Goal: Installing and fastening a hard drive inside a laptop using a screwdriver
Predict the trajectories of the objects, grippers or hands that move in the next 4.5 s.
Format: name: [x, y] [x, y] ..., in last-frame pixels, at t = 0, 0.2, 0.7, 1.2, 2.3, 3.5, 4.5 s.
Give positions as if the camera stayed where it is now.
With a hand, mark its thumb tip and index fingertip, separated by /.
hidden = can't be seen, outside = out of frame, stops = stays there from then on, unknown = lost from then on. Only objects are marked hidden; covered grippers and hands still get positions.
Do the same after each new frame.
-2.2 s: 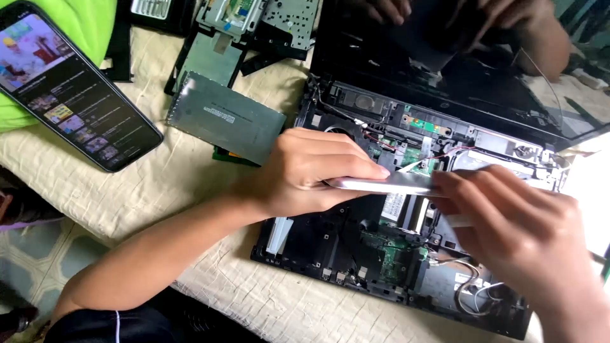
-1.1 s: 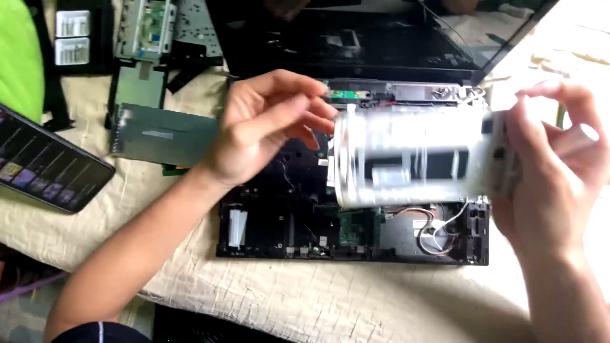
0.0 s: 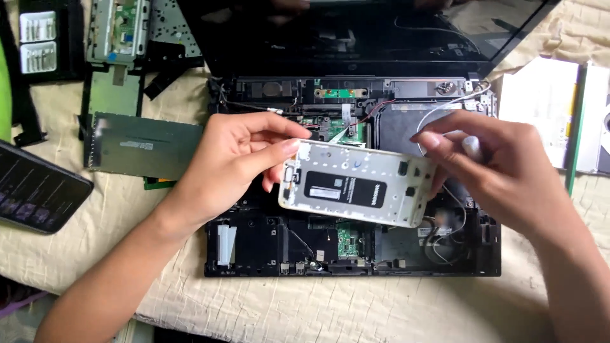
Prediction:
silver Samsung phone frame: [355, 184] [349, 175] [361, 165] [362, 156] [362, 156] [362, 157] [354, 163]
white screwdriver: [473, 149] [575, 105] [524, 100] [489, 97] [481, 91] [496, 89] [403, 251]
left hand: [299, 147]/[309, 140] [294, 146]/[308, 140] [331, 196]/[324, 125] [327, 195]/[315, 114] [328, 190]/[308, 112] [328, 194]/[310, 110] [332, 286]/[344, 270]
right hand: [421, 146]/[411, 151] [518, 84]/[485, 110] [442, 126]/[451, 113] [455, 90]/[452, 72] [476, 91]/[464, 85] [458, 77]/[475, 81] [342, 273]/[358, 273]

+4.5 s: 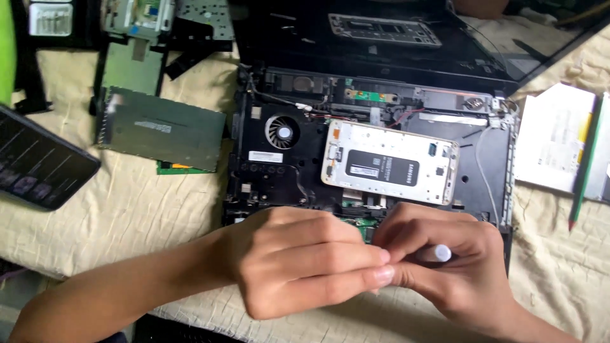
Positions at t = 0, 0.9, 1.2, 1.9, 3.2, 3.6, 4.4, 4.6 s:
white screwdriver: [435, 253] [437, 262] [420, 254] [435, 236] [397, 234] [407, 232] [466, 205] [446, 198]
left hand: [376, 283]/[386, 268] [346, 234]/[345, 224] [363, 223]/[333, 201] [347, 205]/[341, 198] [355, 198]/[357, 205] [360, 201]/[361, 205] [362, 187]/[366, 158] [364, 198]/[369, 163]
right hand: [370, 271]/[384, 272] [417, 253]/[368, 228] [456, 221]/[381, 252] [408, 236]/[403, 218] [380, 233]/[374, 216] [378, 223]/[377, 213] [427, 192]/[452, 191] [407, 189]/[435, 198]

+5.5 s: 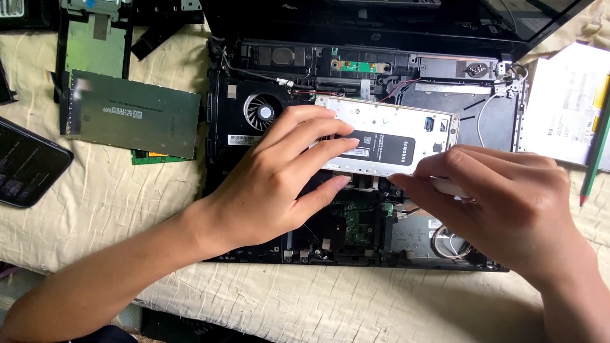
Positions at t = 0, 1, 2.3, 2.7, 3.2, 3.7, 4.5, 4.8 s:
white screwdriver: [442, 186] [436, 181] [425, 187] [428, 185] [425, 174] [437, 184] [420, 179] [429, 182]
right hand: [400, 181]/[432, 185] [396, 183]/[429, 177] [414, 178]/[410, 168] [429, 186]/[429, 174] [413, 179]/[419, 163] [410, 170]/[419, 153] [416, 170]/[427, 145] [424, 186]/[425, 174]

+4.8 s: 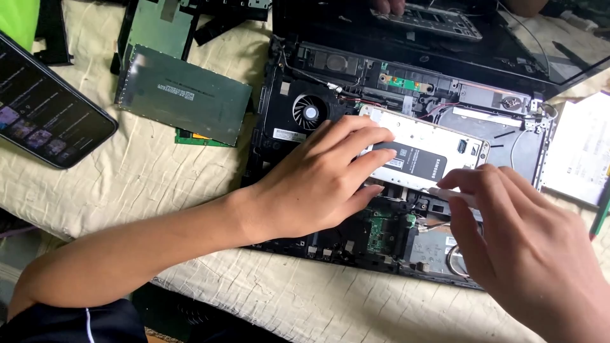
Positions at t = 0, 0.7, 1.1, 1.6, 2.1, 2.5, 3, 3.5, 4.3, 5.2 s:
white screwdriver: [461, 198] [462, 200] [444, 194] [467, 204] [443, 197] [460, 197] [450, 194] outside [551, 104] outside
right hand: [456, 201]/[458, 190] [452, 198]/[454, 191] [451, 186]/[456, 186] [443, 200]/[451, 181] [445, 206]/[447, 203] [443, 189]/[446, 202] [441, 192]/[436, 201] outside [499, 102]/[509, 95] [546, 101]/[559, 100]

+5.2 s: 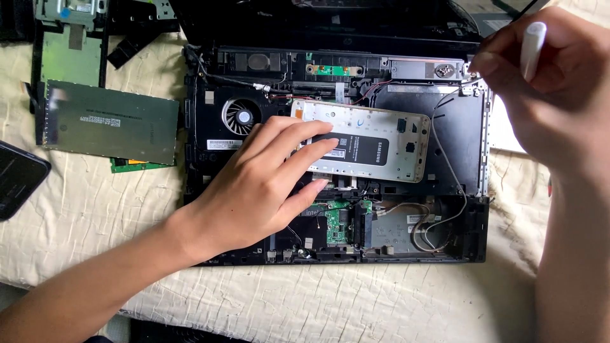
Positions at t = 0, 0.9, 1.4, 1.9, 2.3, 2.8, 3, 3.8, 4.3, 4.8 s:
white screwdriver: [531, 51] [550, 63] [549, 67] [546, 89] [413, 219] [382, 240] [371, 261] [440, 175] [354, 204] [369, 201]
right hand: [472, 62]/[483, 59] [467, 82]/[521, 29] [464, 90]/[513, 30] [447, 113]/[509, 44] [367, 192]/[382, 162] [354, 186]/[358, 197] [349, 207]/[342, 222] [387, 174]/[378, 179] [326, 223]/[337, 227] [344, 214]/[347, 216]

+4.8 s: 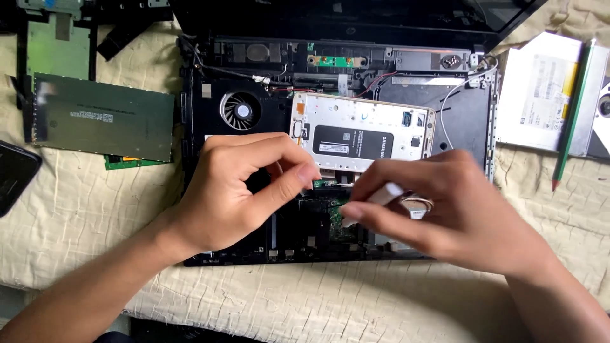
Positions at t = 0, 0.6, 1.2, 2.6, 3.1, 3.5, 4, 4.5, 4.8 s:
white screwdriver: [376, 202] [392, 198] [394, 193] [370, 167] [387, 166] [385, 177] [377, 184] [372, 182] [369, 182]
tiny screw: hidden [329, 205] [318, 200] [296, 154] [301, 169] [300, 183] [303, 181] [302, 176] hidden
left hand: [315, 173]/[313, 185] [329, 219]/[330, 209] [321, 220]/[327, 202] [276, 165]/[316, 163] [296, 185]/[308, 164] [297, 188]/[301, 184] [300, 185]/[301, 175] [303, 183]/[299, 169] [314, 203]/[306, 153]
right hand: [350, 216]/[352, 217] [373, 203]/[377, 195] [384, 199]/[387, 179] [367, 171]/[367, 150] [379, 177]/[371, 149] [379, 187]/[366, 160] [381, 199]/[365, 163] [374, 192]/[360, 159] [358, 190]/[349, 161]

